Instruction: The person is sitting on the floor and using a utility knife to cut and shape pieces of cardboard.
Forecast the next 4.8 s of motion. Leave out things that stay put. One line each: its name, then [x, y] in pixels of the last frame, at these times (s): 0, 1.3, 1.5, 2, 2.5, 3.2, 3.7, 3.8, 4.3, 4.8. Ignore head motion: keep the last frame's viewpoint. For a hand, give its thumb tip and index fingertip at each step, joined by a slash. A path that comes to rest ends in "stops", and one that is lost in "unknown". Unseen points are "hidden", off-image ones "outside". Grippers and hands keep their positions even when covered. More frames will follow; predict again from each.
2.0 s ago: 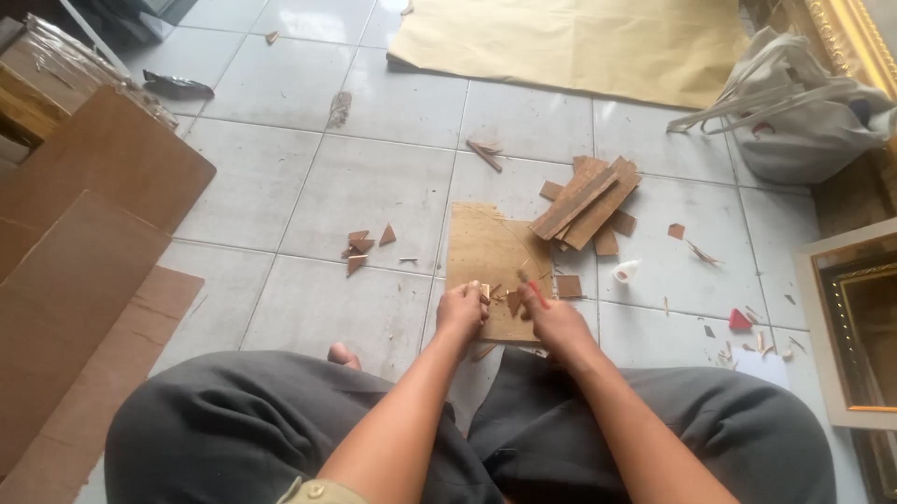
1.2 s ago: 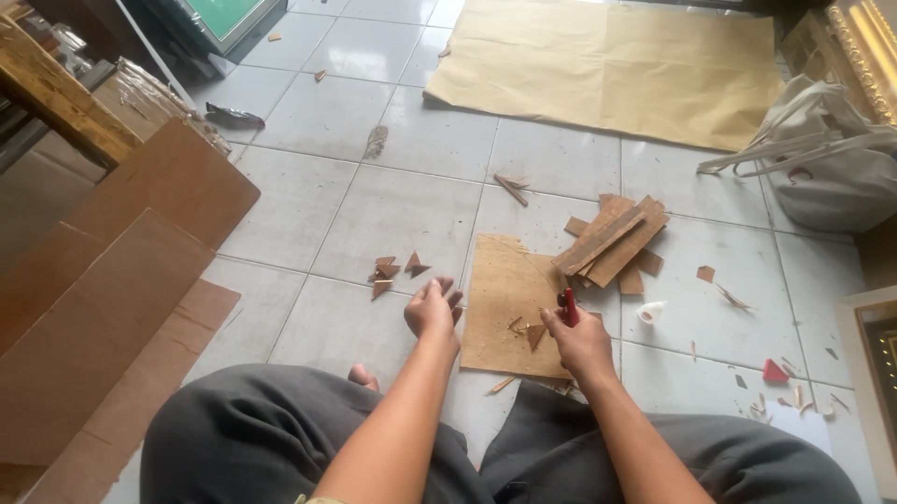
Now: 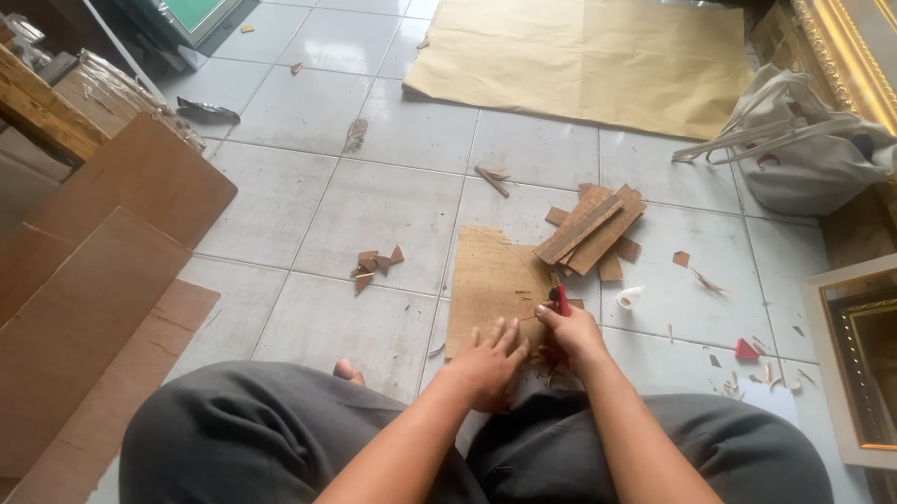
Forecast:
red utility knife: [561, 298] [520, 319] [514, 323] [515, 328] [519, 329] [521, 332] [518, 330] [519, 330] [518, 327] [550, 313]
brown cardboard triangle: [542, 312] [495, 314] [492, 314] [493, 314] [494, 314] [495, 316] [495, 318] [495, 319] [498, 318] [502, 315]
left hand: [513, 404]/[526, 341] [494, 316]/[496, 324] [488, 314]/[492, 321] [485, 316]/[494, 322] [486, 317]/[495, 323] stops
right hand: [536, 309]/[543, 307] [522, 323]/[523, 339] [517, 326]/[520, 340] [515, 329]/[520, 342] [516, 330]/[523, 346] [515, 332]/[526, 347] [515, 335]/[527, 350] [514, 334]/[526, 350] [512, 329]/[526, 343] [529, 316]/[541, 332]

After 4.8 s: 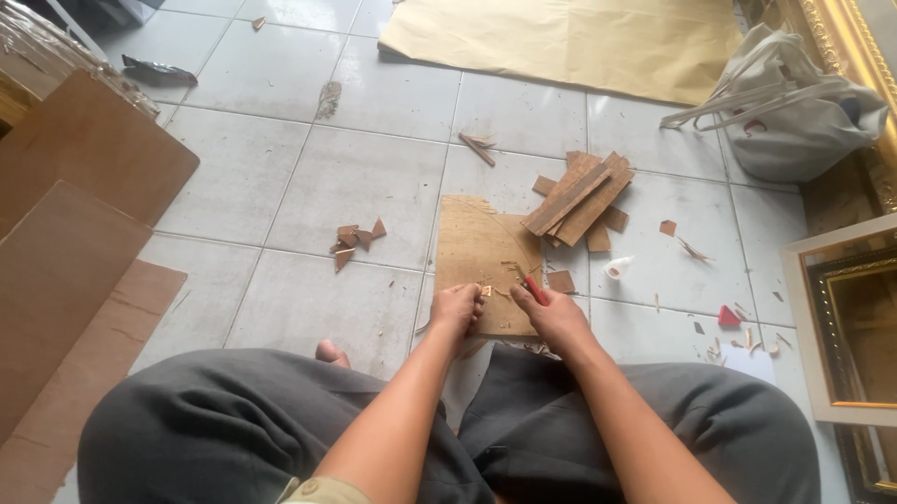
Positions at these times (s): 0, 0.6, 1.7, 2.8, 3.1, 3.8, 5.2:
red utility knife: [534, 288] [537, 276] [546, 277] [530, 278] [530, 278] [506, 314] [505, 314]
brown cardboard triangle: [485, 291] [497, 295] [506, 278] [494, 284] [476, 290] [476, 299] [478, 298]
left hand: [474, 296]/[481, 301] [493, 283]/[492, 298] [521, 285]/[503, 278] [495, 280]/[493, 287] [473, 287]/[482, 297] [469, 293]/[478, 305] [468, 291]/[477, 303]
right hand: [513, 292]/[525, 308] [514, 270]/[512, 285] [512, 279]/[515, 283] [503, 287]/[507, 293] [513, 284]/[512, 310] [494, 311]/[509, 340] [493, 310]/[510, 344]

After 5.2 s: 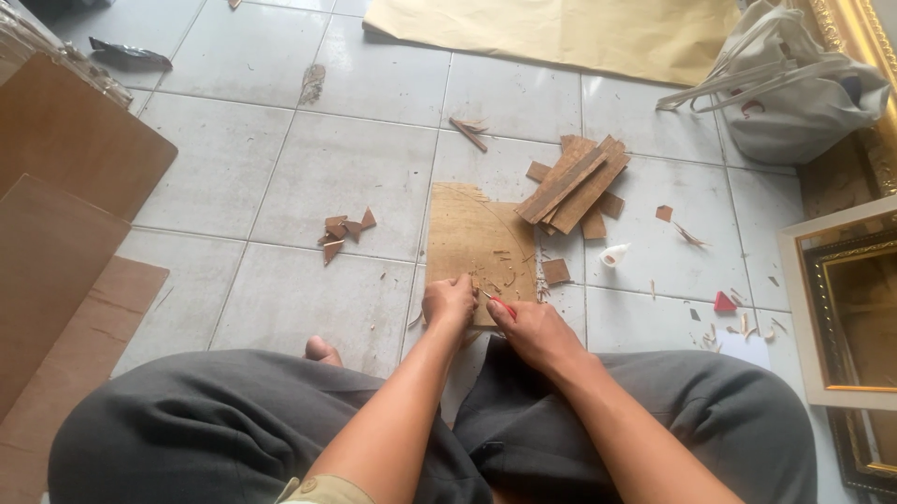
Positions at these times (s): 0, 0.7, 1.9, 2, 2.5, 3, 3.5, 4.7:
red utility knife: [502, 307] [492, 295] [499, 303] [499, 304] [498, 305] [506, 300] [495, 299] [569, 251]
brown cardboard triangle: [474, 290] [472, 287] [473, 287] [472, 287] [474, 287] [472, 287] [472, 288] [431, 255]
left hand: [463, 283]/[473, 295] [467, 284]/[477, 300] [464, 284]/[474, 297] [464, 284]/[474, 298] [464, 283]/[473, 296] [466, 285]/[476, 297] [465, 284]/[473, 294] [443, 254]/[442, 256]
right hand: [490, 304]/[507, 337] [484, 297]/[501, 317] [488, 305]/[503, 325] [489, 306]/[502, 324] [490, 307]/[502, 326] [494, 302]/[511, 331] [484, 301]/[501, 323] [552, 273]/[566, 264]

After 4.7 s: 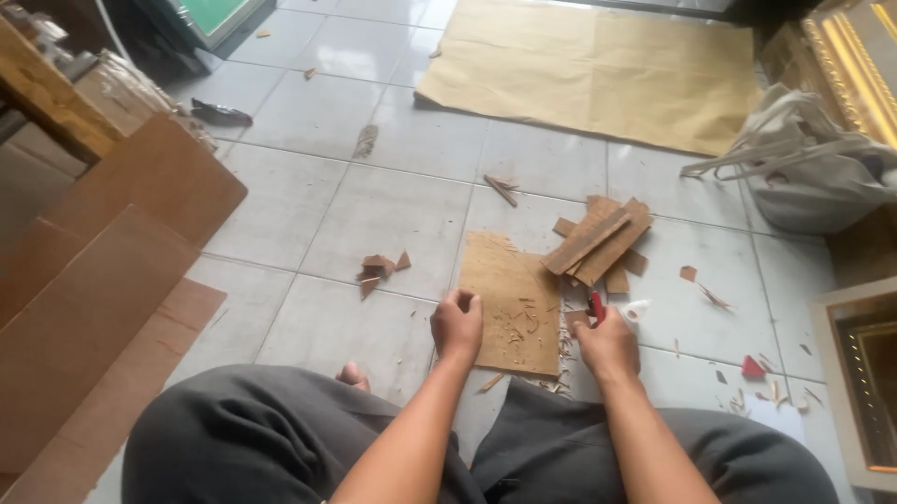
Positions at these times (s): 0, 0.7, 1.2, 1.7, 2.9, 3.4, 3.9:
red utility knife: [596, 304] [584, 309] [561, 310] [536, 322] [525, 337] [553, 325] [535, 312]
brown cardboard square piece: [577, 321] [567, 322] [527, 317] [516, 321] [515, 319] [517, 315] [517, 311]
left hand: [476, 298]/[474, 300] [568, 408]/[566, 351] [520, 317]/[508, 307] [504, 332]/[509, 322] [496, 322]/[493, 324] [499, 320]/[507, 311] [506, 319]/[507, 316]
right hand: [579, 324]/[593, 316] [561, 328]/[579, 327] [542, 309]/[546, 319] [525, 322]/[532, 347] [521, 341]/[534, 362] [554, 326]/[545, 351] [531, 313]/[533, 337]

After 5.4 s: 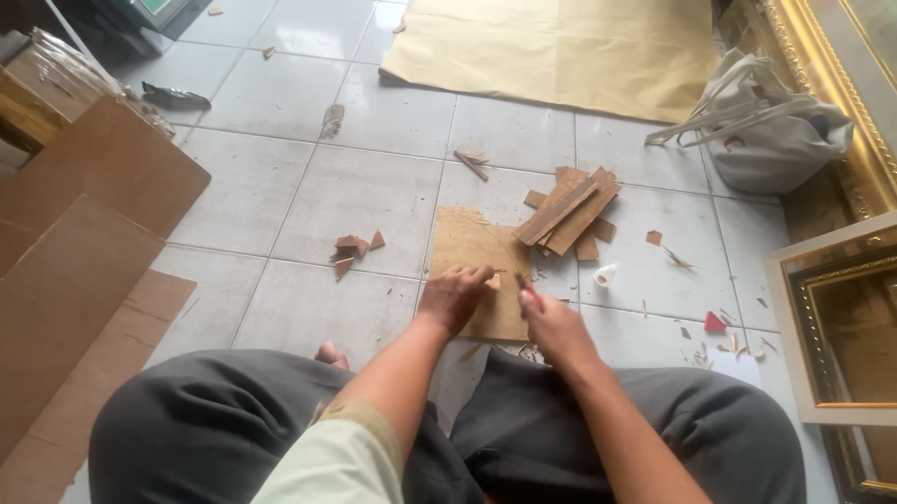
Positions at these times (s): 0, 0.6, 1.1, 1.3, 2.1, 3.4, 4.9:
red utility knife: [531, 293] [535, 274] [528, 271] [517, 281] [504, 312] [515, 287] [496, 315]
brown cardboard square piece: [492, 281] [495, 283] [500, 278] [488, 292] [481, 297] [489, 289] [476, 299]
left hand: [477, 286]/[486, 277] [494, 291]/[490, 280] [498, 280]/[488, 288] [485, 289]/[490, 302] [475, 297]/[484, 311] [484, 285]/[483, 303] [474, 290]/[480, 314]
right hand: [520, 297]/[520, 321] [514, 296]/[521, 281] [502, 283]/[506, 281] [501, 284]/[505, 290] [499, 314]/[516, 331] [507, 284]/[510, 309] [494, 311]/[505, 345]

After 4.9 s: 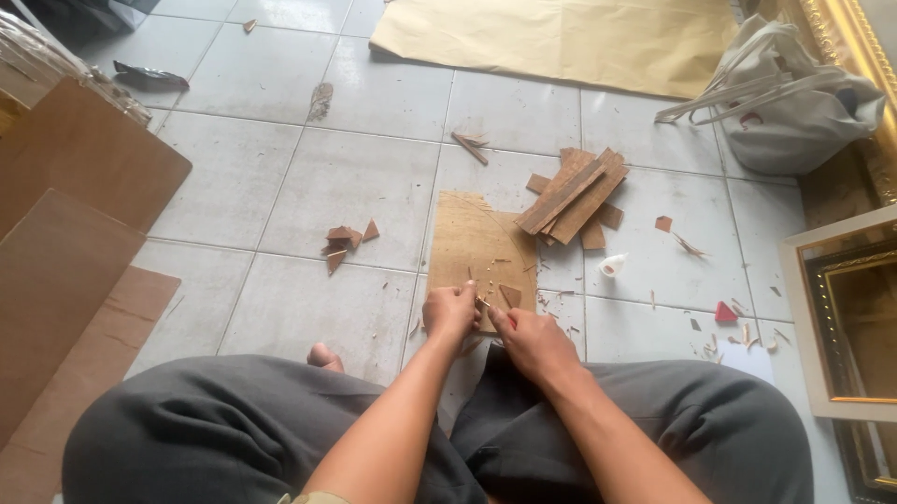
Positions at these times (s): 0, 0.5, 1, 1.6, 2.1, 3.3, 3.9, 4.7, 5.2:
red utility knife: [495, 314] [500, 316] [505, 314] [499, 313] [491, 302] [528, 273] [532, 273] [496, 295] [502, 308]
brown cardboard square piece: [474, 295] [478, 292] [477, 292] [479, 293] [476, 291] [304, 247] stops
brown triangular cardboard half: [510, 295] [510, 295] [510, 295] [510, 295] [510, 295] [501, 275] [490, 278] [473, 284] [472, 285]
left hand: [472, 285]/[479, 310] [465, 285]/[474, 302] [465, 286]/[472, 300] [466, 288]/[473, 300] [463, 286]/[476, 301] [494, 287]/[495, 285] [483, 277]/[470, 269] [466, 290]/[471, 295] [467, 288]/[474, 296]
right hand: [493, 310]/[505, 344] [494, 312]/[509, 345] [495, 308]/[510, 341] [492, 308]/[509, 340] [488, 301]/[504, 329] [507, 279]/[509, 282] [500, 286]/[507, 280] [496, 296]/[499, 317] [493, 303]/[504, 334]

